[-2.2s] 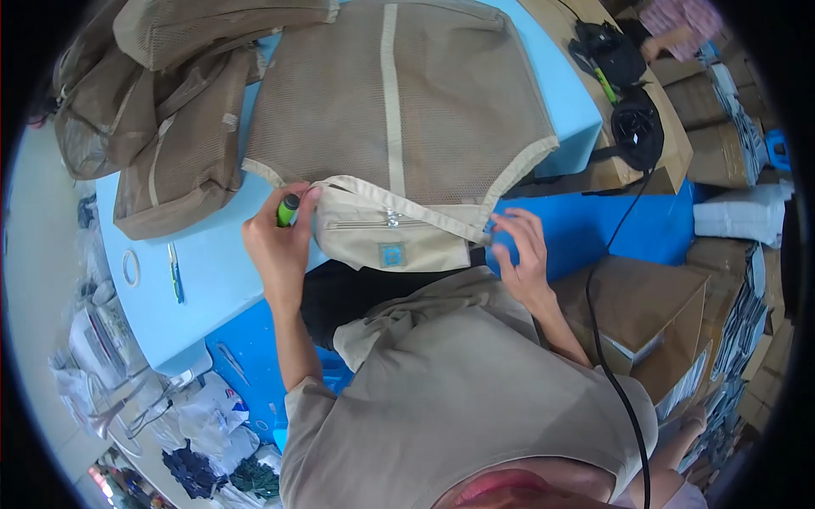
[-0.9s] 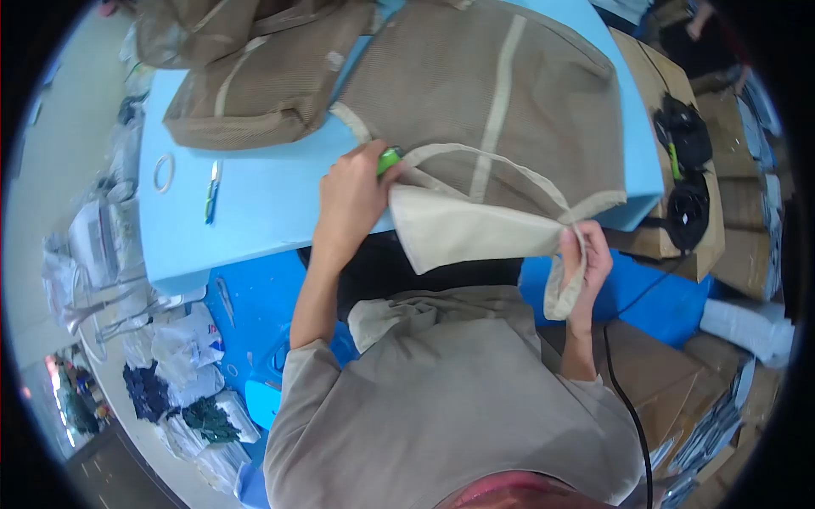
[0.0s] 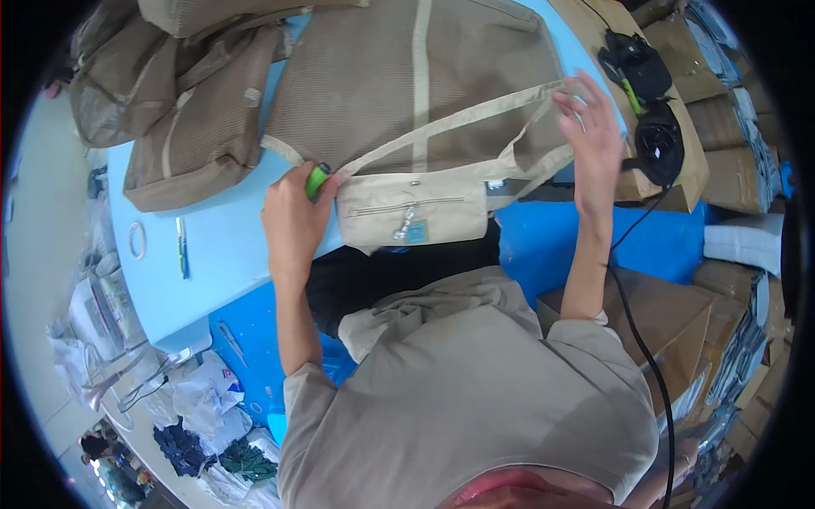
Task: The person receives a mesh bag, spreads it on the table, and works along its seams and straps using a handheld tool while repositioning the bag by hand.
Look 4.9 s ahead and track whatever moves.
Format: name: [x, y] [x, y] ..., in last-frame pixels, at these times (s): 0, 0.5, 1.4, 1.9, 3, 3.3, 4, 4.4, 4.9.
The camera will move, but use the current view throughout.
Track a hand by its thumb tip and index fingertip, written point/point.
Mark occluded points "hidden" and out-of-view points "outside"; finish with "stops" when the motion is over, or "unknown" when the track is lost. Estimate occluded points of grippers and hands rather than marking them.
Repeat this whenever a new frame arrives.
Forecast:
tan mesh tote bag with beige straps and zip pocket: [423, 108] [415, 105] [405, 101] [398, 102] [405, 96] [407, 94] stops
green pen-shaped handheld tool: [316, 181] [316, 178] [221, 220] [265, 208] [295, 162] [311, 164] [314, 169] stops
left hand: [338, 178]/[316, 172] [333, 178]/[317, 183] [229, 184]/[259, 174] [233, 190]/[279, 185] [305, 132]/[309, 147] [332, 136]/[325, 150] [333, 140]/[325, 155] stops
right hand: [565, 118]/[574, 81] [477, 191]/[477, 173] [362, 195]/[335, 170] [368, 200]/[344, 187] [354, 197]/[344, 168] stops

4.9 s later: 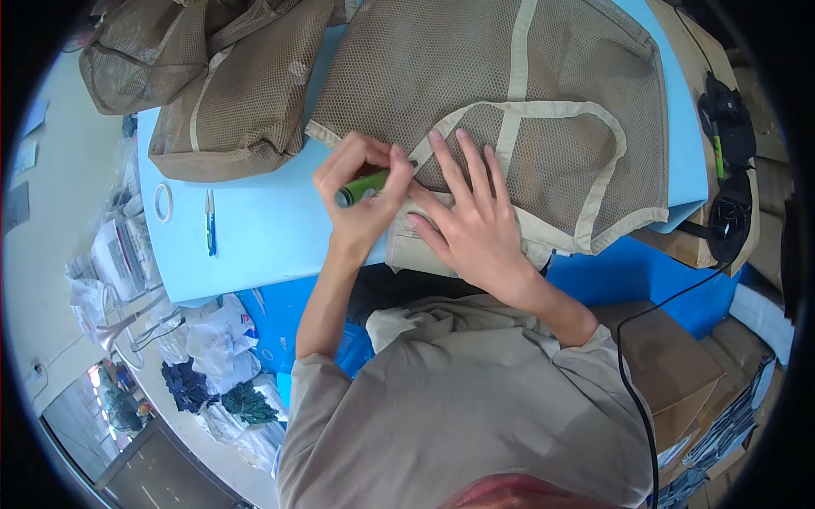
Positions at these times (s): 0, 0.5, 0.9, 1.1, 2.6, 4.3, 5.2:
green pen-shaped handheld tool: [372, 185] [362, 188] [357, 179] [359, 175] [368, 166] stops

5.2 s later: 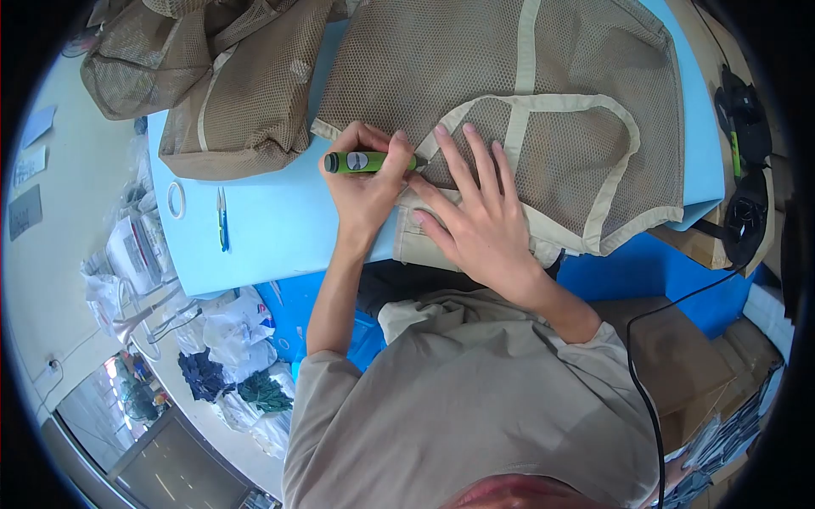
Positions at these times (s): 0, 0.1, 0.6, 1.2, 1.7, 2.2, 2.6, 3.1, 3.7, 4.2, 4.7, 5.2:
tan mesh tote bag with beige straps and zip pocket: hidden [511, 97] [512, 95] [512, 95] [511, 95] [511, 96] [511, 96] [511, 96] [524, 104] [526, 102] [525, 110] [528, 115]
green pen-shaped handheld tool: [371, 162] [370, 163] [355, 161] [356, 160] [359, 158] [355, 161] [360, 158] [360, 158] [358, 161] [331, 176] [494, 98] [376, 45]
left hand: [407, 132]/[390, 152] [406, 132]/[390, 152] [383, 127]/[371, 149] [383, 128]/[372, 149] [391, 127]/[378, 146] [387, 128]/[376, 148] [388, 127]/[376, 148] [390, 126]/[377, 148] [380, 123]/[371, 149] [335, 130]/[340, 157] [509, 111]/[492, 93] [381, 52]/[363, 46]

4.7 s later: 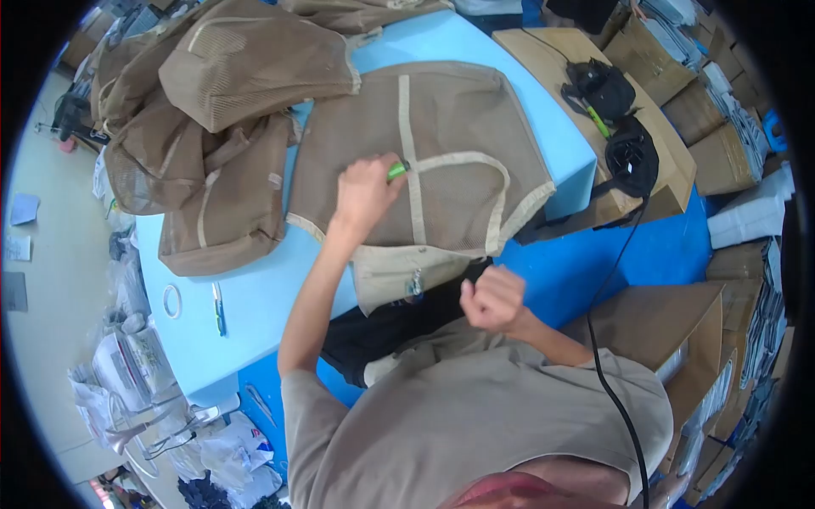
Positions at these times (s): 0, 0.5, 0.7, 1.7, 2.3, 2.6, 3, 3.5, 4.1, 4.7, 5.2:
tan mesh tote bag with beige straps and zip pocket: [414, 172] [415, 173] [418, 173] [411, 164] [416, 158] [415, 157] [419, 156] stops
green pen-shaped handheld tool: [393, 172] [319, 158] [333, 168] [403, 163] [380, 175] [420, 183] [420, 182] [439, 185] [442, 198] stops
left hand: [404, 176]/[392, 169] [323, 162]/[311, 160] [354, 160]/[339, 168] [413, 163]/[397, 162] [367, 141]/[398, 152] [417, 153]/[433, 181] [422, 153]/[429, 183] [462, 164]/[454, 185] [470, 186]/[458, 197] stops
right hand: [464, 283]/[483, 302] [472, 221]/[483, 225] [472, 215]/[485, 222] [485, 217]/[487, 207] [474, 239]/[456, 220] [471, 245]/[456, 217] [497, 248]/[490, 223] [477, 253]/[463, 218] stops

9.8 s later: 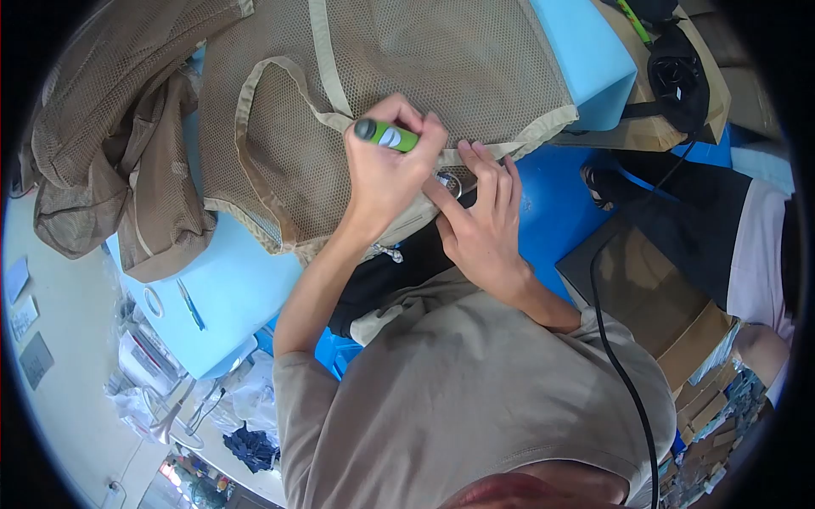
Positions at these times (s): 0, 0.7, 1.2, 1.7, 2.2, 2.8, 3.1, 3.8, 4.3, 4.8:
tan mesh tote bag with beige straps and zip pocket: [362, 84] [362, 85] [348, 87] [329, 96] [343, 81] [340, 86] [333, 86] [334, 108] [336, 115] hidden
green pen-shaped handheld tool: [391, 136] [379, 137] [281, 244] [231, 299] [223, 218] [244, 188] [217, 221] [231, 273] [260, 264] [279, 264]
left hand: [435, 120]/[416, 140] [430, 113]/[412, 135] [313, 189]/[300, 225] [238, 274]/[251, 295] [240, 203]/[234, 215] [254, 178]/[248, 188] [226, 201]/[236, 212] [241, 252]/[254, 252] [242, 240]/[273, 239] [290, 231]/[290, 249]
right hand: [452, 208]/[423, 175] [447, 208]/[416, 169] [459, 206]/[454, 173] [453, 155]/[406, 139] [441, 39]/[438, 17] [416, 105]/[425, 111] outside [440, 244]/[455, 256] [349, 264]/[329, 255] unknown

